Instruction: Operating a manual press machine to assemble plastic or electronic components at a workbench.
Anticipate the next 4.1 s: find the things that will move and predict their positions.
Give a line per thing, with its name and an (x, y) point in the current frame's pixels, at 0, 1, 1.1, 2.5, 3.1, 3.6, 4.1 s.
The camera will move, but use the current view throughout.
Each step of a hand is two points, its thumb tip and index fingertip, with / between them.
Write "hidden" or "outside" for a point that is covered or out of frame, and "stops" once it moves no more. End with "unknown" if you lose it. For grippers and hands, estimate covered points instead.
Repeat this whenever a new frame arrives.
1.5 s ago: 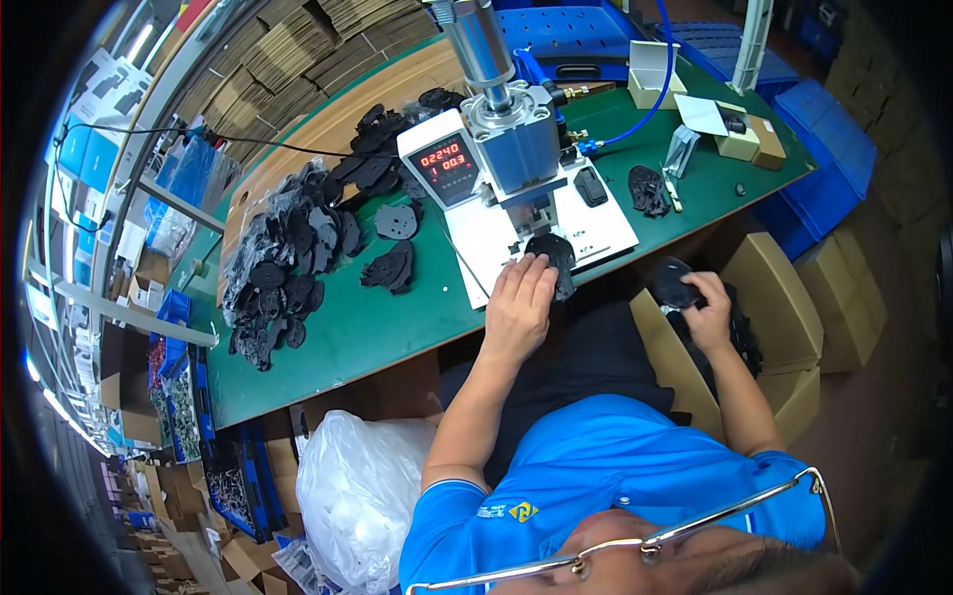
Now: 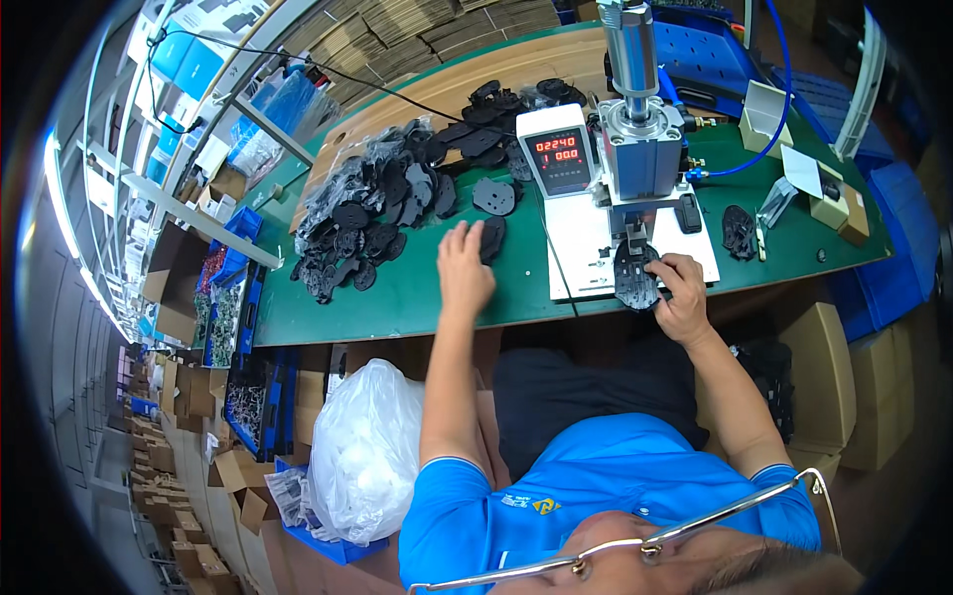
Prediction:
black oval plastic plate: (637, 275) (634, 277) (631, 277) (743, 361) hidden hidden hidden
black oval plastic plate: (474, 242) (468, 306) (469, 312) (635, 276) (656, 274) (648, 274) (640, 275)
left hand: (477, 265)/(478, 226) (474, 335)/(460, 301) (469, 340)/(462, 307) (607, 298)/(630, 275) (595, 295)/(629, 271) (597, 304)/(632, 273) (605, 302)/(632, 271)
right hand: (657, 290)/(649, 267) (655, 291)/(649, 267) (653, 292)/(646, 268) (755, 358)/(760, 350) (737, 352)/(739, 344) (714, 310)/(717, 288) (653, 293)/(643, 264)

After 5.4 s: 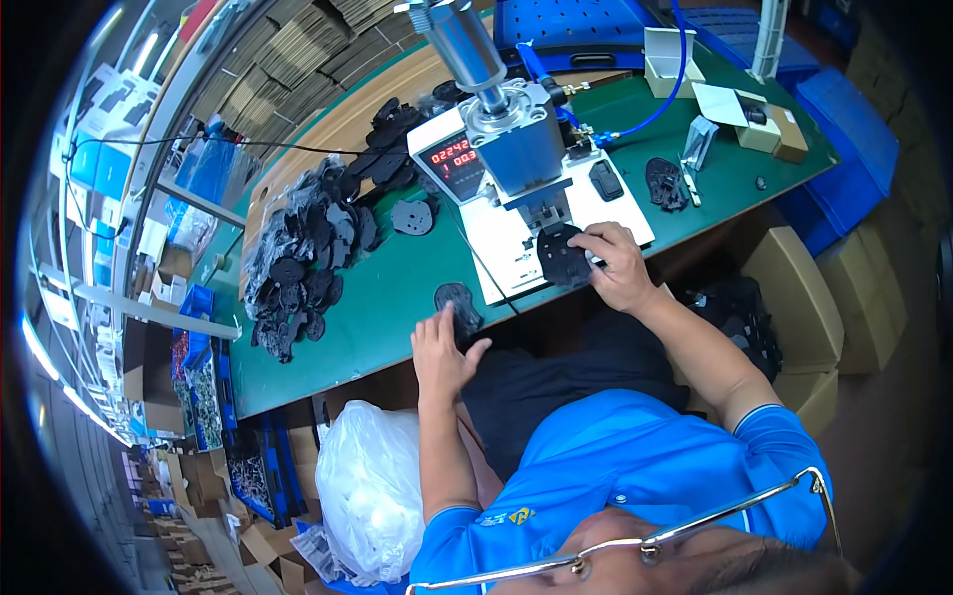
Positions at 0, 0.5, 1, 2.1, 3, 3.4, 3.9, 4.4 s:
black oval plastic plate: (563, 254) (699, 276) hidden hidden hidden hidden hidden hidden
black oval plastic plate: (457, 311) (553, 284) (563, 257) hidden (560, 258) (563, 258) (592, 250) (707, 309)
black oval plastic plate: (412, 217) (412, 217) (412, 217) (407, 221) (433, 290) (443, 312) (505, 303) (560, 256)
left hand: (475, 337)/(445, 304) (540, 306)/(549, 282) (551, 279)/(561, 253) (408, 229)/(397, 198) (452, 315)/(431, 300) (467, 337)/(444, 308) (491, 329)/(502, 301) (542, 281)/(559, 250)
right hand: (590, 261)/(574, 242) (706, 287)/(707, 267) (674, 281)/(670, 257) unknown

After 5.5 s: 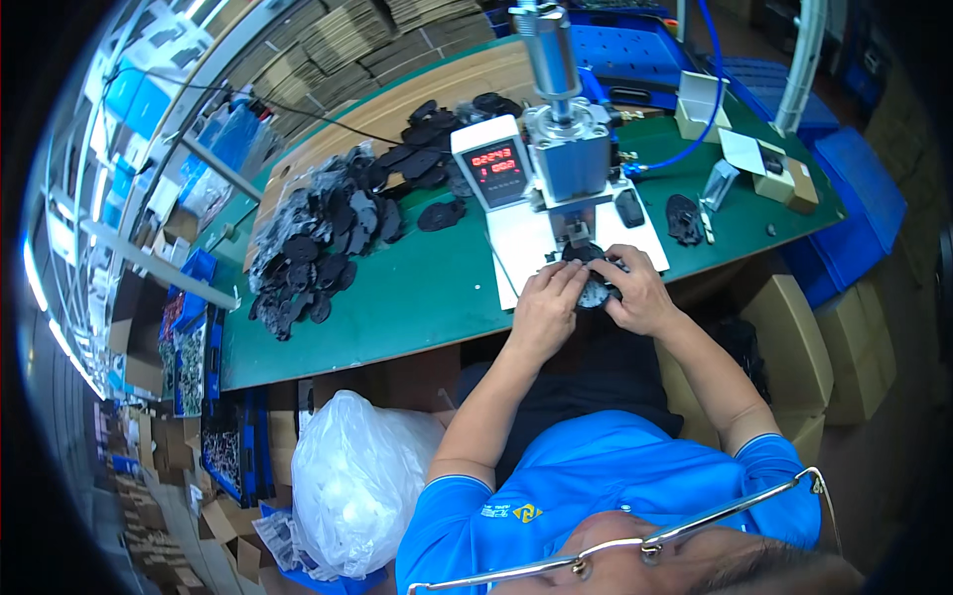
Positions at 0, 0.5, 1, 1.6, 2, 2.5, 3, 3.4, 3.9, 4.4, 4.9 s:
black oval plastic plate: (587, 274) (587, 275) (584, 275) (583, 276) (597, 270) (706, 341) hidden hidden hidden hidden hidden
black oval plastic plate: (441, 216) (447, 215) (449, 270) (471, 330) (535, 296) (582, 277) stops
black oval plastic plate: hidden hidden hidden hidden hidden hidden hidden hidden hidden (389, 216) (421, 268)
left hand: (560, 304)/(585, 267) (461, 233)/(440, 206) (472, 287)/(447, 269) (465, 344)/(465, 328) (515, 314)/(527, 291) (564, 297)/(578, 274) (545, 300)/(573, 273) (548, 304)/(577, 273) (555, 301)/(578, 271) (426, 225)/(396, 207) (403, 263)/(389, 251)
right hand: (608, 292)/(596, 264) (607, 290)/(598, 265) (605, 289)/(594, 265) (603, 288)/(593, 265) (611, 278)/(605, 258) (716, 347)/(718, 329) (706, 329)/(716, 303) (689, 293)/(689, 274) (602, 294)/(592, 264) (600, 290)/(601, 264) (596, 289)/(600, 264)

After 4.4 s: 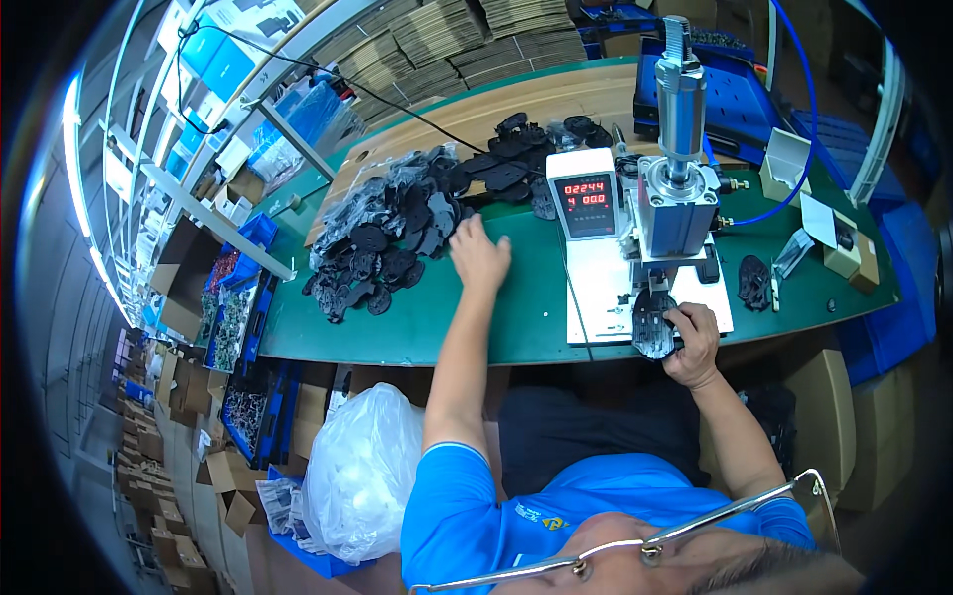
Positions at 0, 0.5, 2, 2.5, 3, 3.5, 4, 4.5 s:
black oval plastic plate: (466, 223) (490, 282) (651, 318) (656, 320) stops
bunch of grey-black plastic plates: hidden hidden hidden hidden hidden hidden (437, 207) (429, 239)
left hand: (503, 239)/(475, 215) (474, 274)/(461, 258) (641, 342)/(656, 325) (647, 344)/(659, 322) (647, 349)/(660, 322) (528, 285)/(508, 255) (486, 217)/(445, 193) (441, 241)/(432, 207)
right hand: (663, 339)/(670, 314) (660, 338)/(669, 313) (742, 387)/(748, 361) (681, 339)/(677, 311) (676, 337)/(668, 314) (672, 339)/(672, 316) stops

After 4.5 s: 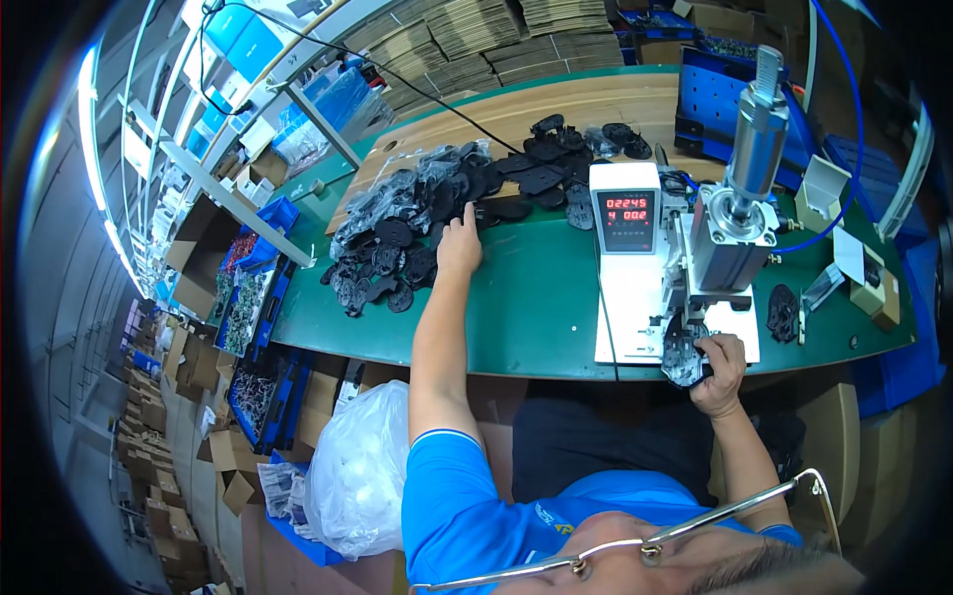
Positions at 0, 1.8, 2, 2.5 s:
black oval plastic plate: (685, 350) (699, 378) (725, 400) hidden
black oval plastic plate: hidden (583, 373) (633, 376) (680, 346)
bunch of grey-black plastic plates: (457, 238) (516, 294) stops
left hand: (470, 240)/(463, 204) (553, 391)/(575, 366) (604, 389)/(632, 369) (664, 359)/(680, 338)
right hand: (693, 366)/(702, 342) (702, 385)/(710, 364) (728, 412)/(737, 392) (765, 432)/(782, 407)

